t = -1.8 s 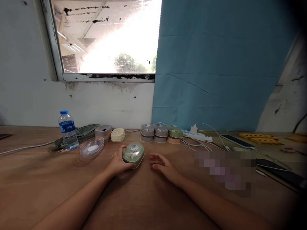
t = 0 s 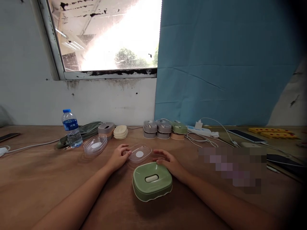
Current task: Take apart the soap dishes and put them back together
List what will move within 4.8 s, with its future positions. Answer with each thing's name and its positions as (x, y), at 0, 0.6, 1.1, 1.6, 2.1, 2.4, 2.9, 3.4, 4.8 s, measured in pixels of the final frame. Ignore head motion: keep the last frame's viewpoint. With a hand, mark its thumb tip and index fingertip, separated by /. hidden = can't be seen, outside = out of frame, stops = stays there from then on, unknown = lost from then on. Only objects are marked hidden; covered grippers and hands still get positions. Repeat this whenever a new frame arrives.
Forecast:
green soap dish shell: (152, 181) (152, 181) (152, 181) (152, 181) (152, 181) (152, 181) (148, 164) (147, 156) (150, 157)
clear plastic lid: (140, 155) (128, 145) (97, 136) (96, 141) stops
cream soap dish tray: (152, 179) (152, 179) (152, 179) (152, 179) (152, 179) (152, 179) (149, 173) (146, 166) (141, 174)
left hand: (132, 152)/(133, 153) (129, 153)/(131, 154) (96, 139)/(98, 138) (96, 146)/(98, 145) (100, 144)/(102, 141) (139, 187)/(146, 174) (139, 171)/(143, 166) (136, 156)/(139, 161) (140, 169)/(141, 147)

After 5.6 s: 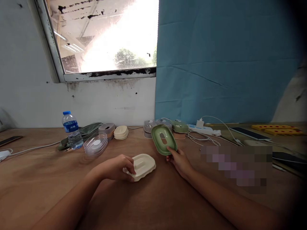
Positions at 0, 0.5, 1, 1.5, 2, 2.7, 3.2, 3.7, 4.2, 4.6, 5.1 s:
green soap dish shell: (164, 140) (159, 143) (157, 144) (157, 144) (146, 154) (140, 154) (114, 144) (114, 143) (113, 146) stops
cream soap dish tray: (141, 167) (123, 124) (122, 128) (123, 128) (120, 128) stops
gray soap dish shell: (149, 126) (149, 126) (149, 126) (149, 126) (149, 126) (149, 126) (149, 126) (149, 126) (149, 126) (149, 126) (144, 133)
clear plastic lid: (150, 123) (150, 123) (150, 123) (150, 123) (150, 123) (150, 123) (150, 123) (150, 123) (150, 123) (149, 124) (144, 131)
left hand: (133, 181)/(135, 177) (127, 128)/(126, 129) (124, 131)/(123, 131) (127, 132)/(126, 128) (136, 144)/(140, 143) (142, 166)/(141, 162) (120, 150)/(117, 153) (120, 151)/(118, 150) (133, 159)/(132, 161) (132, 159)/(132, 160) (131, 157)/(132, 158)
right hand: (166, 147)/(168, 148) (164, 150)/(165, 150) (163, 151)/(165, 150) (164, 151)/(165, 151) (156, 161)/(154, 156) (158, 160)/(158, 150) (158, 161)/(157, 157) (158, 161)/(157, 158) (151, 139)/(148, 131) (147, 132)/(152, 123) (147, 140)/(145, 132)

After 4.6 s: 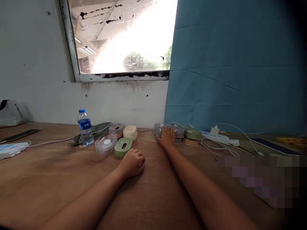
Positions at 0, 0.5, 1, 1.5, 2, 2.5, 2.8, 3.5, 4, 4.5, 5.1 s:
gray soap dish shell: (160, 130) (155, 137) (158, 180) (160, 182) (163, 177) (169, 186) (173, 187) (178, 165) (168, 170) (164, 171) (164, 171)
clear plastic lid: (160, 127) (155, 134) (158, 173) (160, 175) (162, 168) (165, 172) (157, 161) (153, 155) (111, 132) (109, 142) (110, 140)
cream soap dish tray: hidden hidden (158, 176) (162, 178) (166, 180) (170, 182) (173, 184) (179, 163) (169, 168) (165, 170) (164, 169)
left hand: (144, 163)/(143, 163) (143, 160)/(144, 161) (149, 184)/(154, 158) (153, 195)/(160, 164) (157, 166)/(156, 163) (167, 203)/(170, 164) (151, 158)/(150, 150) (151, 164)/(155, 164) (108, 139)/(108, 136) (105, 146)/(105, 144) (105, 147)/(106, 147)
right hand: (158, 135)/(163, 127) (159, 144)/(156, 135) (176, 198)/(170, 177) (179, 195)/(169, 174) (178, 178)/(170, 158) (177, 172)/(171, 164) (181, 172)/(176, 164) (183, 164)/(186, 157) (179, 171)/(179, 161) (179, 186)/(176, 164) (178, 185)/(176, 164)

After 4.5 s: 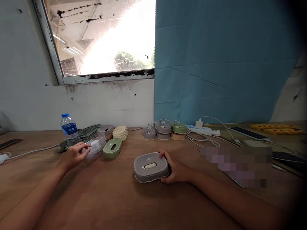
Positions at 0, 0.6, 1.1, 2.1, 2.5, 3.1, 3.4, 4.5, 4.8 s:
gray soap dish shell: (151, 167) (151, 167) (151, 167) (151, 161) (148, 157) (147, 156) (148, 157) (116, 141) (114, 142)
left hand: (91, 149)/(92, 147) (91, 151)/(93, 150) (90, 149)/(94, 145) (145, 173)/(147, 162) (142, 164)/(143, 159) (141, 161)/(140, 158) (142, 166)/(142, 159) (121, 149)/(119, 147) (120, 149)/(117, 147)
right hand: (164, 180)/(161, 159) (163, 179)/(161, 160) (162, 179)/(160, 160) (161, 171)/(159, 151) (162, 179)/(158, 149) (163, 181)/(157, 146) (162, 180)/(157, 146) (161, 177)/(156, 151) (160, 177)/(156, 152)

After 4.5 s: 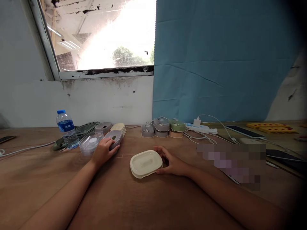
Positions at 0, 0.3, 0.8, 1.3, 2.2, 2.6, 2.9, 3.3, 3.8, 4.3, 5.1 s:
cream soap dish tray: (146, 164) (146, 164) (146, 163) (146, 163) (146, 164) (146, 164) (146, 163) (146, 163) (146, 162) (145, 160) (120, 125)
left hand: (119, 146)/(116, 144) (118, 147)/(115, 145) (117, 146)/(115, 145) (117, 147)/(115, 146) (117, 150)/(115, 146) (115, 155)/(116, 145) (115, 154)/(119, 143) (114, 152)/(117, 141) (129, 172)/(136, 164) (136, 175)/(140, 171) (119, 129)/(120, 129)
right hand: (158, 174)/(154, 149) (158, 174)/(154, 149) (158, 173)/(154, 149) (158, 173)/(154, 149) (158, 173)/(154, 149) (158, 173)/(154, 149) (158, 173)/(154, 149) (158, 173)/(153, 150) (157, 170)/(154, 159) (157, 163)/(153, 151) (157, 160)/(156, 152)

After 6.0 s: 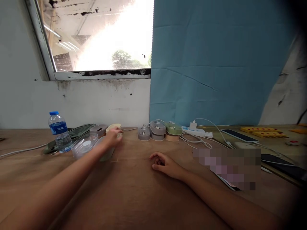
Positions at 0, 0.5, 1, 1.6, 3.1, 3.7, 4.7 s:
gray soap dish with cream insert: (144, 134) (144, 134) (140, 134) (140, 159) (145, 177) stops
clear plastic lid: (144, 130) (144, 130) (140, 130) (139, 152) (156, 147) (145, 162) (123, 152)
left hand: (122, 137)/(124, 135) (128, 171)/(131, 171) (125, 168)/(128, 169) (122, 162)/(125, 160) (126, 167)/(131, 153) (131, 174)/(137, 174) (123, 161)/(127, 160)
right hand: (152, 167)/(150, 160) (142, 145)/(142, 133) (138, 139)/(141, 132) (145, 164)/(147, 151) (162, 151)/(166, 146) (160, 151)/(156, 152) (161, 199)/(155, 178)

